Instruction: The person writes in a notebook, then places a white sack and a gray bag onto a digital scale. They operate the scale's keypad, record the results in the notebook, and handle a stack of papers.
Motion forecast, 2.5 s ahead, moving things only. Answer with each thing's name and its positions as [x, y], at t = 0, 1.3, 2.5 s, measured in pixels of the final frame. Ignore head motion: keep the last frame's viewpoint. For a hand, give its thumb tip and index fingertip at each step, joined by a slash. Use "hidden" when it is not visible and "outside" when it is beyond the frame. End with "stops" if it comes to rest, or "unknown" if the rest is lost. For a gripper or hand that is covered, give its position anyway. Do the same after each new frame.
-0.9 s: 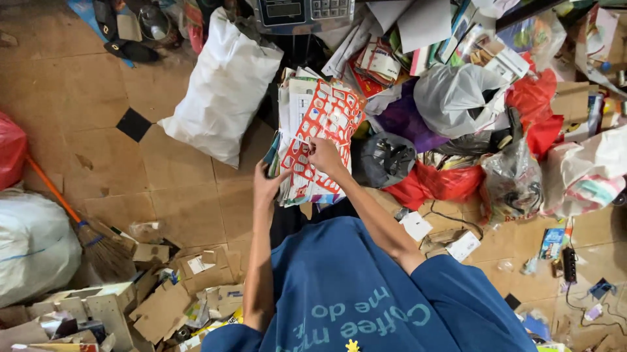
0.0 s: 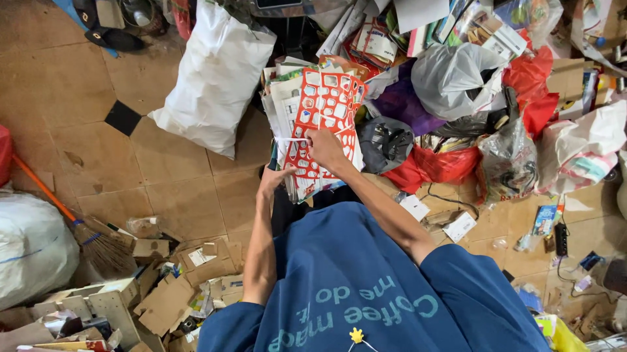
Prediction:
left hand: [296, 169]/[291, 161] [297, 161]/[290, 144] [296, 152]/[280, 155]
right hand: [312, 146]/[312, 145] [317, 139]/[317, 137] [314, 131]/[311, 130]

